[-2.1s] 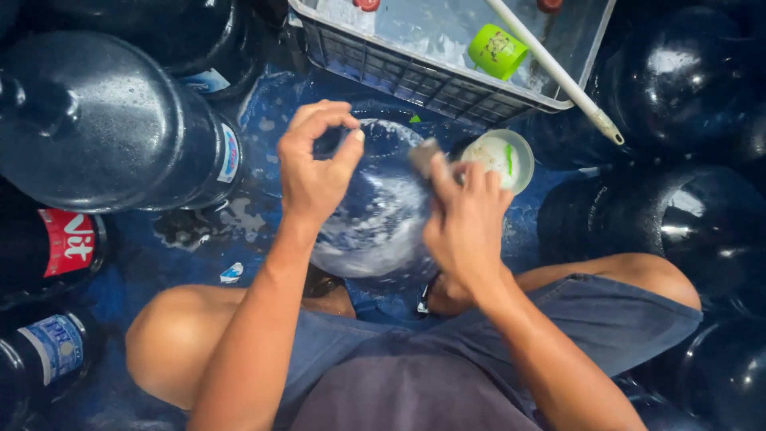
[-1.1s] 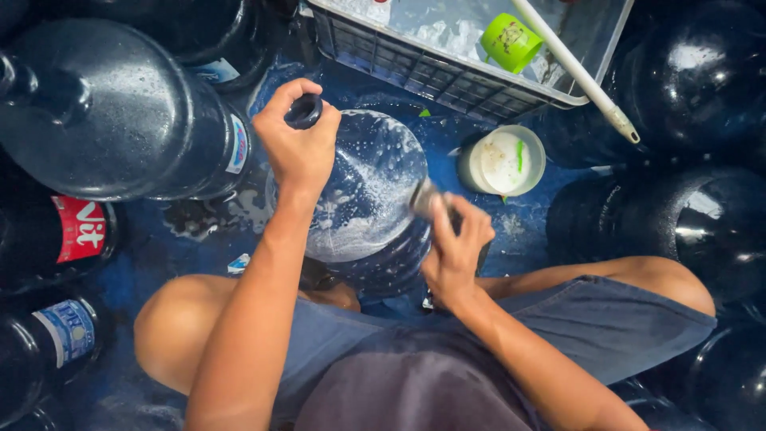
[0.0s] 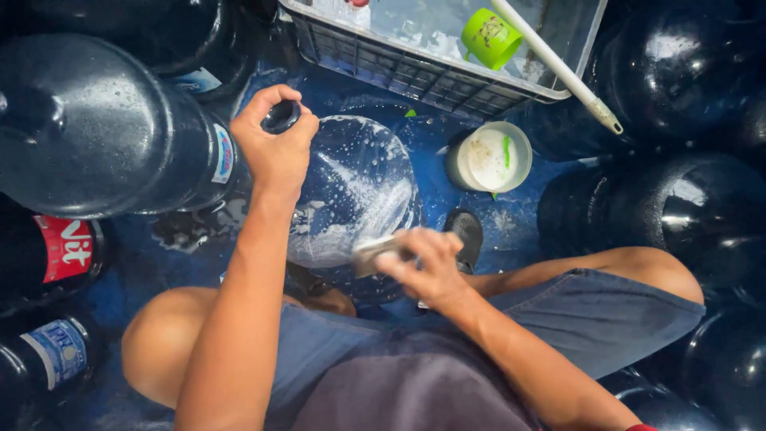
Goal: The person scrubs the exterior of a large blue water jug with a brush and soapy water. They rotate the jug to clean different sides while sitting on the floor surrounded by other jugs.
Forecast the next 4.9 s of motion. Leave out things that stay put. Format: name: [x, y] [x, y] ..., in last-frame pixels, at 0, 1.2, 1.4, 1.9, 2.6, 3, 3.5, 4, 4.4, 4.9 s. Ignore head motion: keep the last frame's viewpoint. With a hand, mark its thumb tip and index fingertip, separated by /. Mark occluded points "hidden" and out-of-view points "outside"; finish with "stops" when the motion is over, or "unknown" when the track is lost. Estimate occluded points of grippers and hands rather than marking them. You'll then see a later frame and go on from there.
soapy blue water jug: [349, 200] [353, 204] [352, 208] [345, 205] [349, 215] [355, 217] [347, 216] [355, 205] [355, 225] [367, 228]
small scrub brush: [379, 254] [347, 256] [424, 178] [408, 197] [423, 186] [413, 172] [382, 205] [355, 226] [382, 171] [390, 168]
left hand: [311, 116]/[302, 100] [333, 137]/[322, 118] [336, 139]/[326, 119] [316, 138]/[302, 116] [319, 170]/[298, 144] [330, 177]/[312, 152] [332, 169]/[318, 148] [341, 145]/[349, 136] [366, 152]/[364, 145] [364, 151]/[381, 121]
right hand: [396, 280]/[374, 262] [392, 301]/[350, 258] [444, 207]/[426, 172] [416, 223]/[410, 200] [436, 216]/[426, 188] [442, 201]/[416, 167] [416, 232]/[378, 204] [400, 253]/[353, 226] [383, 203]/[386, 166] [383, 168]/[362, 166]

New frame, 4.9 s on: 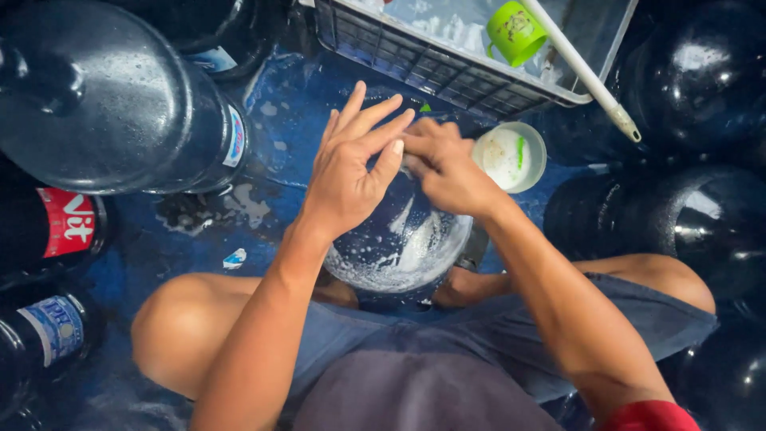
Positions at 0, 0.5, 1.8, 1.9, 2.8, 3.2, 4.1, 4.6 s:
soapy blue water jug: [393, 221] [371, 206] [370, 205] [367, 206] [370, 210] [376, 214] [378, 216] [364, 206]
small scrub brush: [413, 162] [411, 182] [443, 177] [410, 205] [431, 221] [449, 193] [424, 139] [439, 220]
left hand: [397, 143]/[415, 113] [363, 121]/[376, 98] [341, 132]/[336, 115] [334, 126]/[324, 109] [351, 160]/[324, 143] [353, 173]/[329, 155] [361, 222]/[344, 202] [337, 207]/[319, 189]
right hand: [406, 162]/[384, 158] [436, 220]/[412, 178] [449, 202]/[451, 168] [437, 232]/[414, 210] [461, 248]/[432, 223] [470, 227]/[442, 201] [445, 158]/[428, 130] [459, 250]/[446, 220]

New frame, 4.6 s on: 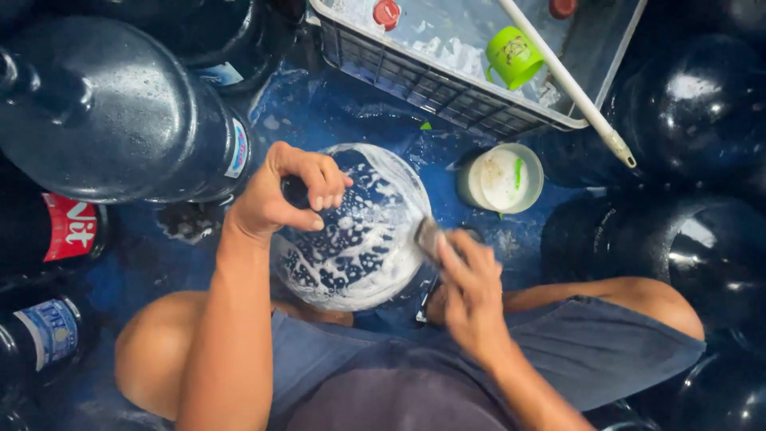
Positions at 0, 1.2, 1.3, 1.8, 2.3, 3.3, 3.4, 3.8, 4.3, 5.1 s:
soapy blue water jug: [357, 227] [373, 250] [373, 255] [367, 221] [369, 172] [359, 171] [355, 170] [357, 176] [376, 194] [365, 197]
small scrub brush: [432, 242] [330, 169] [350, 168] [444, 164] [350, 238] [407, 195] [389, 170] [389, 167] [501, 167] [417, 218]
left hand: [330, 228]/[313, 210] [391, 249]/[393, 242] [388, 250]/[393, 243] [374, 190]/[364, 178] [311, 130]/[291, 111] [289, 132]/[265, 119] [289, 128]/[265, 118] [289, 135]/[263, 119] [290, 181]/[257, 159] [268, 166]/[245, 161]
right hand: [452, 272]/[439, 242] [348, 167]/[304, 178] [318, 214]/[290, 232] [462, 193]/[452, 161] [369, 262]/[354, 246] [416, 234]/[410, 196] [397, 229]/[392, 174] [408, 212]/[393, 173] [502, 197]/[504, 168] [422, 242]/[435, 211]

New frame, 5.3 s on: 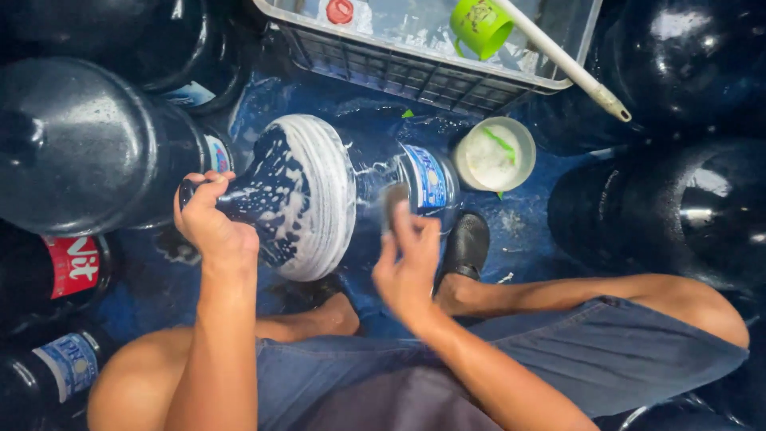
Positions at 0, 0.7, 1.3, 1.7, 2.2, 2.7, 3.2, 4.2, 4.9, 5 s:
soapy blue water jug: [333, 195] [334, 200] [337, 205] [340, 208] [339, 214] stops
small scrub brush: [396, 211] [373, 214] [414, 190] [386, 201] [384, 187] [400, 180] [394, 191] [401, 214] [413, 215] [402, 186]
left hand: [224, 183]/[201, 181] [228, 185]/[209, 177] [248, 190]/[225, 173] [249, 190]/[228, 172] [246, 199]/[228, 177] [254, 198]/[237, 175] [255, 196]/[240, 172] [262, 192]/[246, 167] [269, 195]/[254, 171] [266, 187]/[251, 166]
right hand: [393, 235]/[400, 203] [371, 237]/[378, 197] [409, 213]/[418, 180] [371, 233]/[389, 192] [382, 222]/[387, 182] [404, 207]/[403, 172] [389, 221]/[400, 184] [394, 245]/[406, 206] [411, 244]/[417, 207] [403, 213]/[408, 177]

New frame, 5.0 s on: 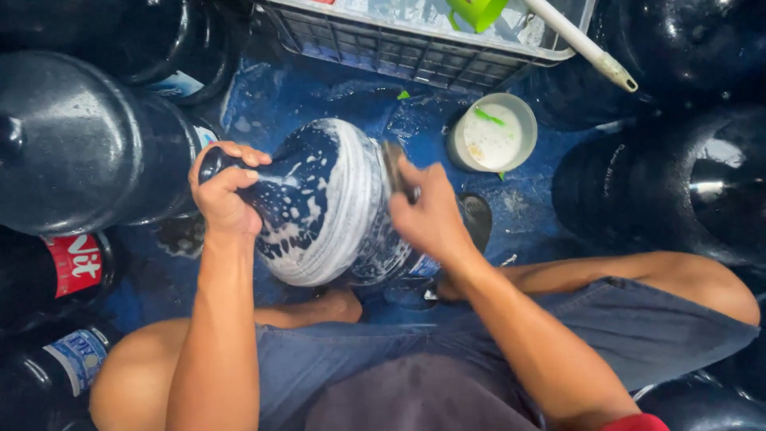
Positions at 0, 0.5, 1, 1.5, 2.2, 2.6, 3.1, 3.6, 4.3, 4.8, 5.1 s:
small scrub brush: [396, 171] [403, 187] [371, 184] [380, 207] [378, 223] [388, 164] [387, 188] [386, 197] [417, 169] [385, 158] [378, 198]
left hand: [255, 178]/[239, 157] [243, 164]/[227, 162] [246, 163]/[220, 166] [245, 160]/[216, 161] [247, 154]/[189, 169] [267, 174]/[233, 162] [260, 170]/[227, 154] [263, 177]/[232, 157] [272, 194]/[237, 169] [267, 167]/[234, 163] [253, 170]/[225, 168]
right hand: [398, 199]/[403, 161] [395, 214]/[408, 178] [365, 216]/[371, 174] [369, 240]/[381, 202] [371, 258]/[385, 215] [387, 196]/[401, 157] [388, 217]/[394, 179] [403, 213]/[391, 197] [424, 196]/[425, 169] [381, 176]/[392, 155] [368, 226]/[378, 193]

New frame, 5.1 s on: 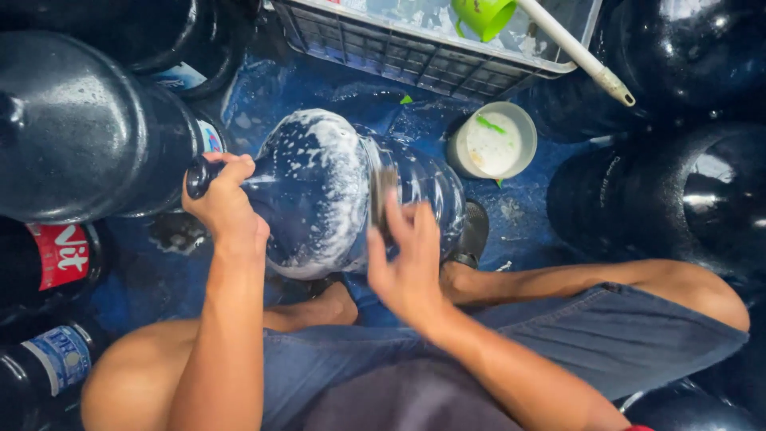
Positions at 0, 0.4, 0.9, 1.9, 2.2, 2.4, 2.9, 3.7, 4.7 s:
small scrub brush: [385, 198] [393, 197] [401, 180] [490, 138] [483, 138] [422, 172] [377, 146] [395, 163] [391, 185]
left hand: [259, 166]/[231, 163] [267, 165]/[237, 152] [266, 168]/[236, 151] [274, 198]/[238, 172] [249, 157]/[201, 152] [243, 155]/[203, 164] [264, 184]/[225, 169] [259, 184]/[218, 159] [257, 156]/[207, 130]
right hand: [374, 226]/[386, 192] [395, 231]/[399, 191] [414, 209]/[407, 184] [497, 143]/[498, 148] [482, 154]/[485, 144] [432, 202]/[437, 166] [381, 164]/[383, 138] [409, 194]/[406, 161] [407, 216]/[399, 184]

